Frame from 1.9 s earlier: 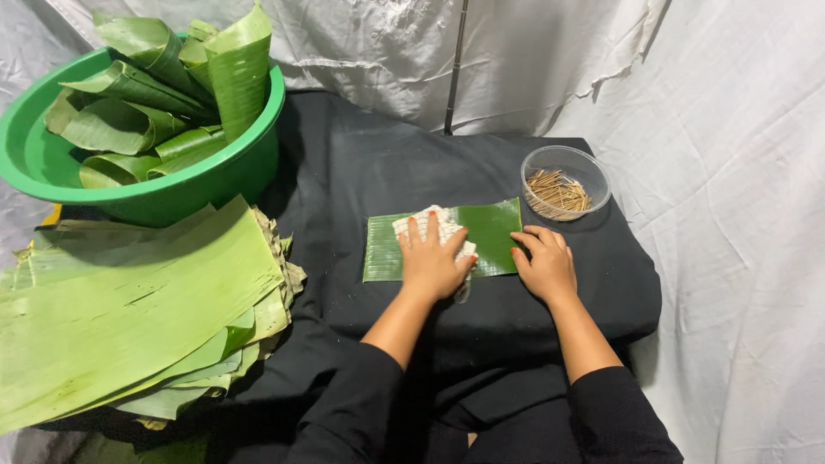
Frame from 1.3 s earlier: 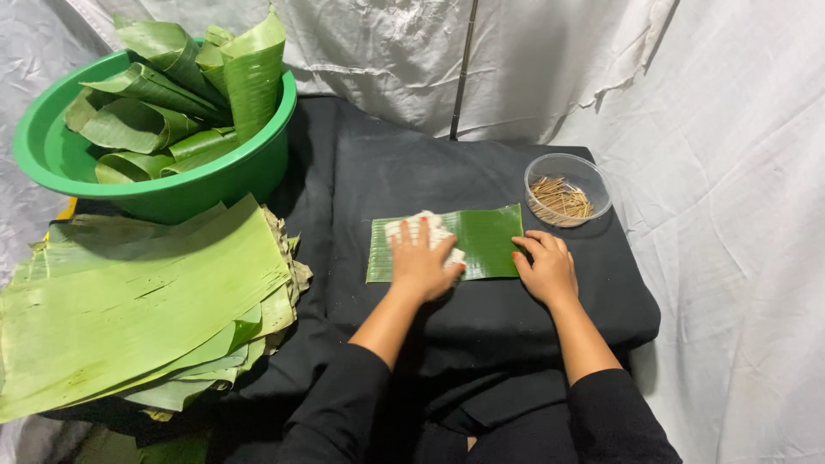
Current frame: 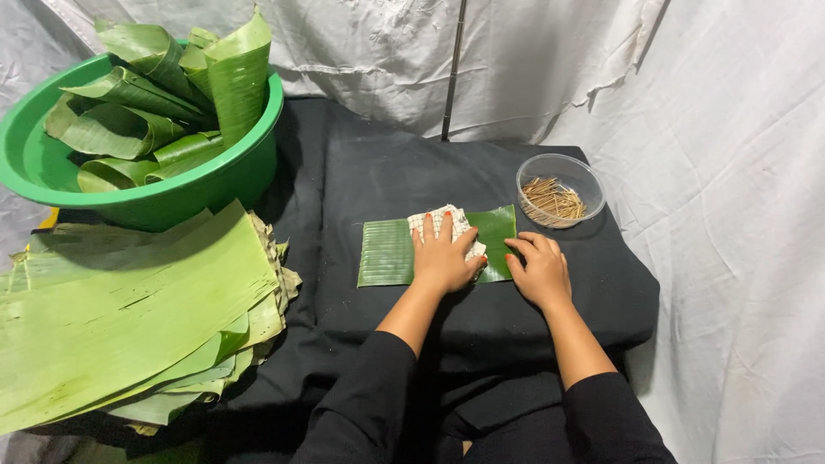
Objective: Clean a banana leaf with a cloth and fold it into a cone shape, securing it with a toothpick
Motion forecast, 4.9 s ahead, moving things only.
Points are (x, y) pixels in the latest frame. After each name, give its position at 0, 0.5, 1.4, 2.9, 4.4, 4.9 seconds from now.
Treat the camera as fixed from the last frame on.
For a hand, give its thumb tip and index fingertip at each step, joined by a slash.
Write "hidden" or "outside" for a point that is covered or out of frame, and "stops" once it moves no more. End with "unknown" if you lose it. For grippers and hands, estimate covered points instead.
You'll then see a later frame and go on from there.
white checked cloth: (446, 237) (380, 240) (405, 254) (440, 247) (418, 249) (381, 248)
left hand: (484, 258)/(473, 231) (419, 254)/(405, 231) (444, 275)/(432, 248) (477, 269)/(468, 243) (456, 272)/(446, 243) (420, 267)/(408, 240)

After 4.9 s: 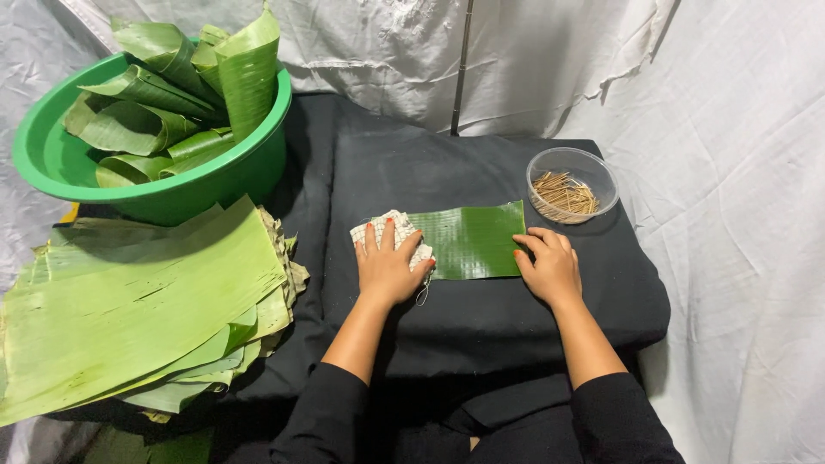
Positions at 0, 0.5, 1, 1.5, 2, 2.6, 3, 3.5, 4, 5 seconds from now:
white checked cloth: (392, 244) (431, 241) (426, 242) (401, 241) (467, 248) (468, 250) (461, 246) (492, 242) (500, 241) (504, 232)
left hand: (430, 262)/(418, 236) (471, 261)/(459, 234) (463, 263)/(454, 235) (441, 258)/(427, 233) (496, 258)/(488, 222) (394, 255)/(381, 229) stops
right hand: (518, 252)/(515, 239) (519, 253)/(516, 240) (517, 253)/(515, 239) (517, 253)/(515, 240) (517, 253)/(514, 240) (523, 244)/(521, 232) (430, 259)/(436, 229) (460, 253)/(463, 226) (468, 247)/(474, 222) (473, 237)/(479, 214)

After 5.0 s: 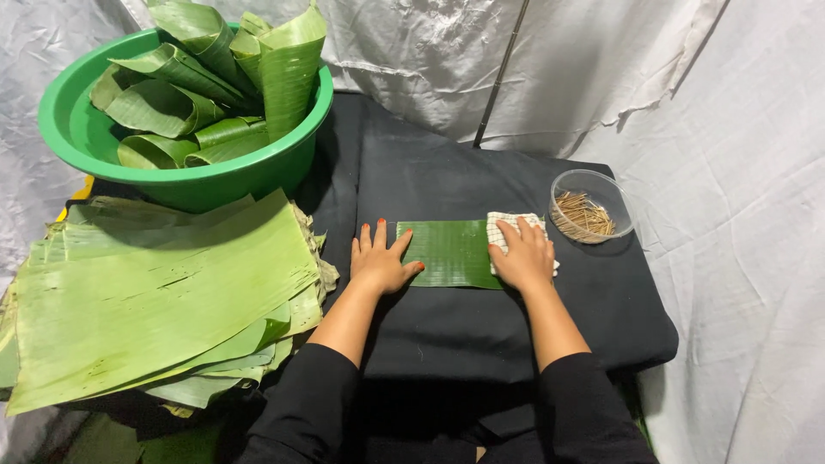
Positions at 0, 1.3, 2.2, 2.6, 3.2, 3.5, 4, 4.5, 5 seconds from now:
white checked cloth: (521, 245) (500, 249) (517, 251) (482, 253) (521, 254) (481, 253) (513, 248) (500, 248) (484, 246)
right hand: (493, 247)/(499, 225) (473, 255)/(475, 229) (489, 258)/(493, 234) (457, 265)/(457, 238) (495, 264)/(498, 238) (458, 266)/(455, 240) (487, 254)/(489, 230) (471, 253)/(475, 230) (458, 254)/(460, 230)

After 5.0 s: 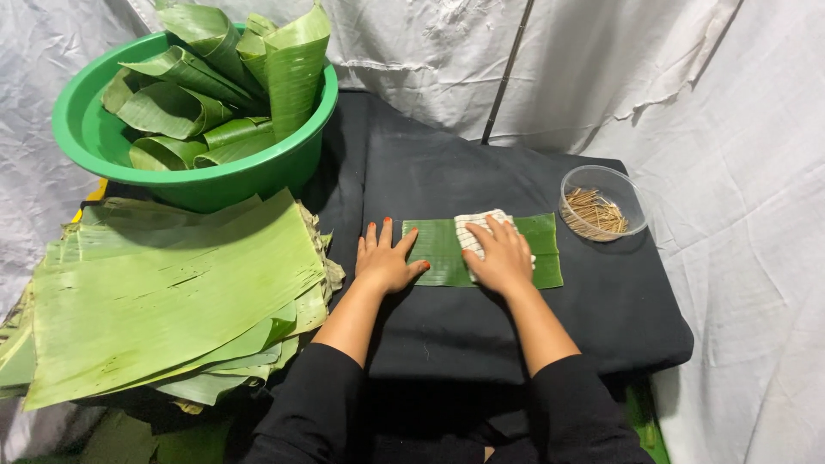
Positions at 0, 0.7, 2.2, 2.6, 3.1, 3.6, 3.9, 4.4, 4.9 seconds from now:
white checked cloth: (492, 244) (482, 249) (620, 273) stops
left hand: (427, 262)/(413, 232) (427, 262)/(413, 232) (428, 263)/(413, 233) (427, 291)/(427, 241) (419, 284)/(421, 257) (411, 263)/(413, 259) (413, 260)/(413, 256) (410, 273)/(414, 258) (407, 270)/(411, 256)
right hand: (466, 251)/(468, 227) (453, 259)/(455, 233) (594, 277)/(601, 255) (591, 274)/(601, 251) (592, 274)/(600, 251) (551, 285)/(555, 260) (544, 283)/(545, 257) (559, 272)/(553, 259) (565, 266)/(559, 260)

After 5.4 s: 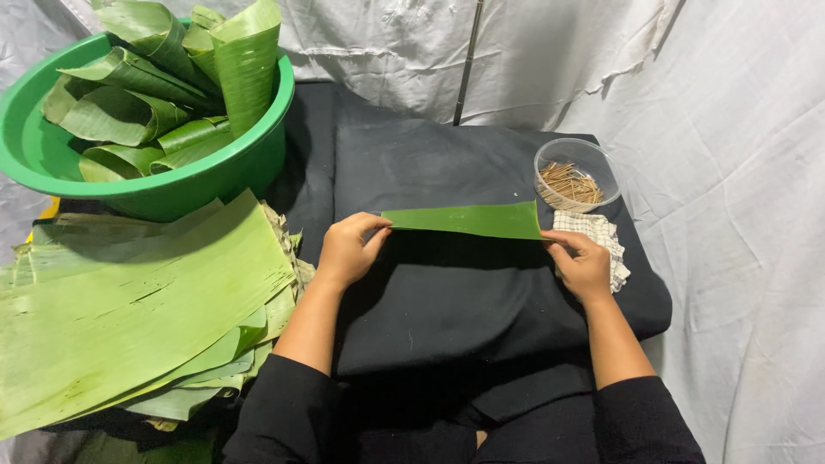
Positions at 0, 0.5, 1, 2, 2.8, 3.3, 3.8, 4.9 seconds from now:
rectangular green banana leaf piece: (463, 220) (464, 233) (462, 231) (445, 240) (450, 253) (448, 258) (439, 273) (425, 267)
left hand: (386, 232)/(391, 227) (374, 216)/(376, 214) (368, 211)/(369, 206) (364, 231)/(355, 201) (375, 254)/(382, 252) (385, 260)/(390, 246) (407, 245)/(414, 229) (417, 229)/(430, 211)
right hand: (549, 244)/(544, 235) (561, 234)/(561, 230) (542, 198)/(544, 196) (519, 241)/(511, 223) (510, 220)/(511, 200) (502, 218)/(508, 212) (500, 221)/(500, 215) (489, 217)/(480, 210)

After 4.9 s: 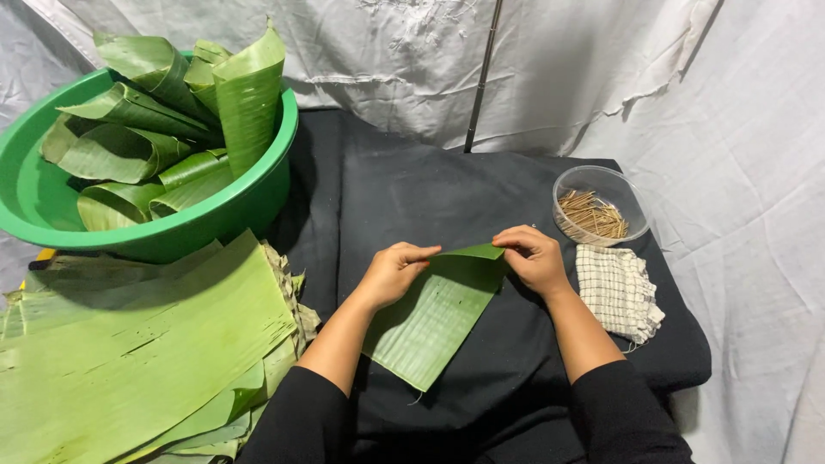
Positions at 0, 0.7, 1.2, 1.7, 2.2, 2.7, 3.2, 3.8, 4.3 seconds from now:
rectangular green banana leaf piece: (436, 307) (437, 307) (462, 279) (459, 262) (451, 248) (444, 247) (460, 251) (451, 276) (463, 271)
left hand: (427, 267)/(441, 249) (423, 272)/(442, 250) (411, 287)/(412, 249) (401, 262)/(392, 221) (400, 248)/(403, 248) (403, 254)/(369, 224) (449, 297)/(435, 239) (440, 297)/(445, 276) (457, 303)/(451, 296)
right hand: (504, 252)/(494, 246) (510, 236)/(480, 240) (496, 245)/(498, 232) (486, 260)/(479, 241) (483, 271)/(472, 249) (482, 264)/(482, 223) (487, 247)/(488, 197) (461, 269)/(453, 215) (483, 238)/(476, 203)

